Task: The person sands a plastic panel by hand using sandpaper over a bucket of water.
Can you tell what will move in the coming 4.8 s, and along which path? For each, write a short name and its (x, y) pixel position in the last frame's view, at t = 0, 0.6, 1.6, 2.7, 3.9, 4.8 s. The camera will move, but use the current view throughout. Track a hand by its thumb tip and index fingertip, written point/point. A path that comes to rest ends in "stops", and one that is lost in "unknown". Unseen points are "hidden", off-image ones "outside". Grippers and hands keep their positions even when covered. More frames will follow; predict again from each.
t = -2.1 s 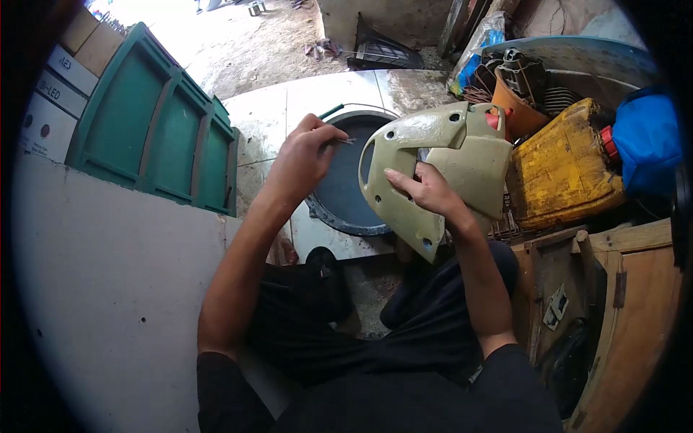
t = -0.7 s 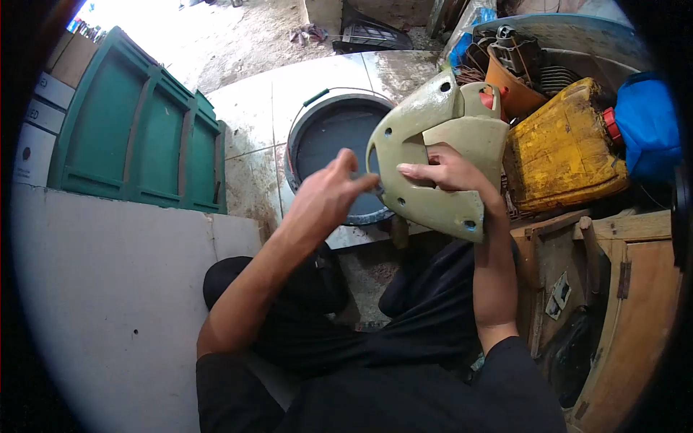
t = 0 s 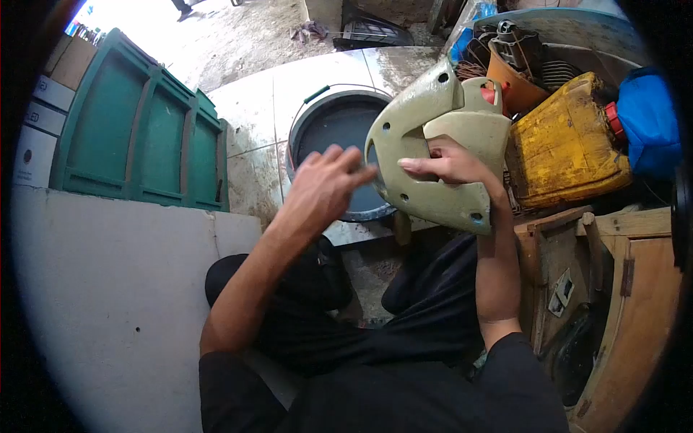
olive U-shaped plastic panel: (398, 149) (398, 148) (402, 140) (399, 153) (395, 151) (400, 128)
folded grey sandpaper: (374, 175) (373, 172) (371, 168) (369, 158) (374, 177) (341, 137)
left hand: (351, 176)/(378, 167) (357, 178)/(377, 169) (357, 174)/(370, 164) (343, 163)/(368, 159) (359, 189)/(375, 182) (350, 139)/(346, 146)
right hand: (399, 159)/(400, 169) (400, 160)/(401, 167) (401, 155)/(400, 162) (406, 166)/(405, 169) (399, 167)/(401, 166) (395, 144)/(391, 147)

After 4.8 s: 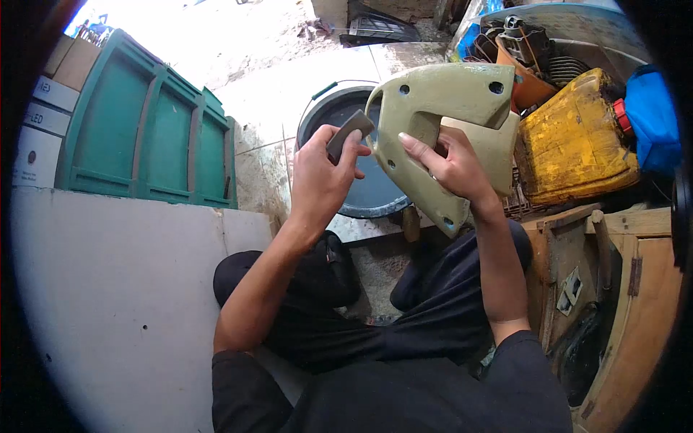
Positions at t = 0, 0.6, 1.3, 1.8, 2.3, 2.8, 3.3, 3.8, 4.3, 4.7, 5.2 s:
olive U-shaped plastic panel: (409, 123) (399, 129) (403, 128) (406, 125) (429, 109) (414, 120) (400, 138) (392, 151) (392, 153) (384, 173) (393, 173)
folded grey sandpaper: (350, 133) (348, 136) (349, 131) (345, 129) (338, 122) (332, 121) (343, 123) (341, 129) (340, 148) (341, 133) (342, 138)
left hand: (359, 135)/(355, 141) (360, 140)/(344, 153) (357, 133)/(338, 149) (354, 132)/(335, 153) (348, 126)/(341, 143) (343, 125)/(343, 121) (353, 137)/(340, 134) (350, 144)/(335, 145) (346, 159)/(332, 161) (349, 137)/(338, 142) (344, 141)/(338, 150)
right hand: (405, 140)/(400, 143) (390, 150)/(387, 147) (391, 150)/(389, 145) (391, 149)/(387, 141) (420, 124)/(412, 129) (417, 127)/(399, 118) (398, 138)/(390, 126) (381, 157)/(380, 140) (378, 162)/(377, 146) (365, 187)/(372, 156) (382, 194)/(383, 157)

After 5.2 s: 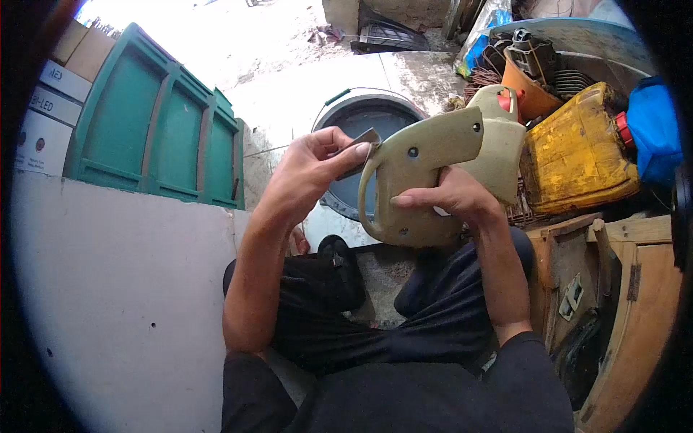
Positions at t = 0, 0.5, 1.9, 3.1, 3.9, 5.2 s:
olive U-shaped plastic panel: (409, 180) (401, 184) (408, 182) (400, 169) (396, 176) (415, 161)
folded grey sandpaper: (364, 145) (371, 140) (364, 147) (360, 144) (350, 135) (365, 124)
left hand: (366, 148)/(359, 156) (371, 140)/(362, 150) (378, 152)/(366, 155) (374, 147)/(360, 147) (365, 137)/(354, 142) (376, 146)/(372, 114)
right hand: (399, 199)/(398, 164) (386, 206)/(385, 168) (391, 207)/(396, 171) (389, 178)/(389, 154) (380, 191)/(381, 160) (373, 177)/(373, 161)

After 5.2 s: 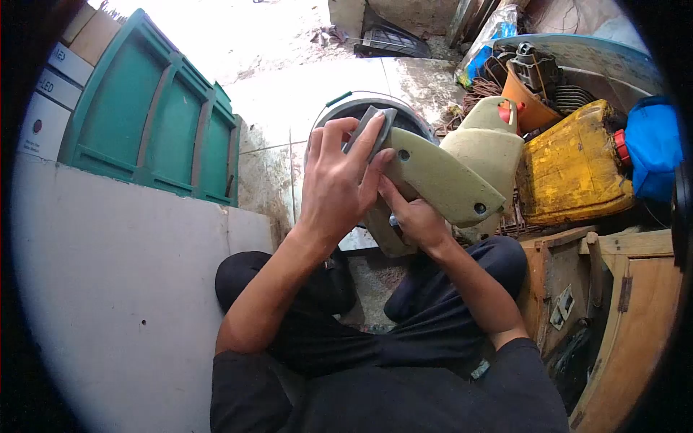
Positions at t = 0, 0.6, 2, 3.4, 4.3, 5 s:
olive U-shaped plastic panel: (417, 168) (403, 166) (396, 169) (404, 169) (404, 162) (396, 152)
folded grey sandpaper: (371, 128) (358, 126) (357, 130) (376, 137) (376, 133) (369, 130)
left hand: (380, 151)/(378, 118) (358, 158)/(361, 120) (360, 163)/(360, 124) (375, 172)/(373, 134) (376, 163)/(380, 125) (365, 163)/(371, 130)
right hand: (375, 181)/(375, 165) (373, 186)/(368, 171) (364, 197)/(375, 165) (365, 203)/(365, 179) (374, 183)/(370, 161) (384, 185)/(372, 160)

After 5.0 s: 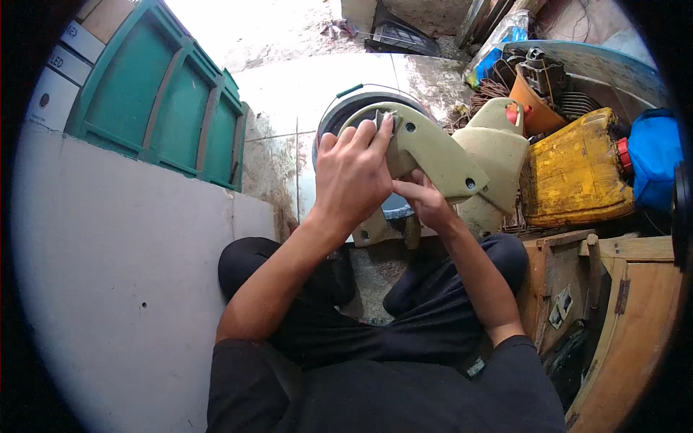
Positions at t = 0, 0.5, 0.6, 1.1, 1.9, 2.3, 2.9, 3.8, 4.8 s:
olive U-shaped plastic panel: (409, 144) (413, 139) (418, 135) (416, 132) (421, 132) (418, 142) (407, 167) (419, 131) (418, 136)
folded grey sandpaper: (386, 120) (382, 118) (403, 141) (404, 143) (411, 148) (383, 125) (355, 142) (345, 103) (409, 124)
left hand: (380, 152)/(387, 120) (378, 153)/(382, 115) (392, 169)/(397, 134) (399, 177)/(404, 143) (402, 179)/(410, 145) (382, 150)/(382, 117) (380, 129)/(360, 100) (354, 110)/(331, 83) (394, 160)/(416, 136)
right hand: (397, 175)/(385, 150) (455, 143)/(405, 126) (457, 143)/(403, 125) (445, 137)/(402, 126) (460, 134)/(418, 122) (458, 124)/(419, 121) (445, 123)/(404, 130) (416, 146)/(410, 136) (444, 131)/(422, 135)

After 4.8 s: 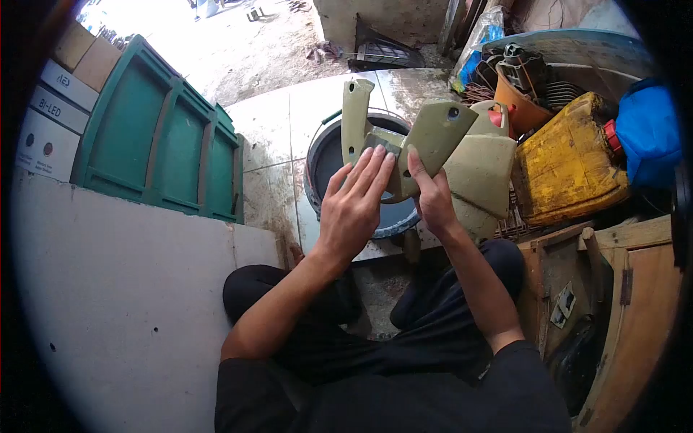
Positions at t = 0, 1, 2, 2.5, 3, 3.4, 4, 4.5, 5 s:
olive U-shaped plastic panel: (392, 157) (380, 164) (385, 159) (382, 159) (383, 160) (384, 159) (381, 161) (388, 157) (388, 148)
folded grey sandpaper: (381, 147) (360, 145) (378, 154) (363, 137) (362, 141) (364, 142) (381, 161) (370, 148) (392, 164)
left hand: (372, 183)/(389, 158) (358, 187)/(369, 147) (415, 209)/(385, 157) (404, 189)/(365, 140) (403, 188)/(369, 143) (411, 191)/(375, 143) (427, 219)/(388, 161) (418, 210)/(381, 156) (412, 213)/(398, 166)
right hand: (416, 149)/(397, 155) (396, 161)/(383, 166) (409, 154)/(392, 156) (404, 156)/(388, 159) (402, 161)/(388, 165) (406, 152)/(392, 156) (413, 148)/(394, 151) (413, 151)/(396, 151) (425, 143)/(409, 142)

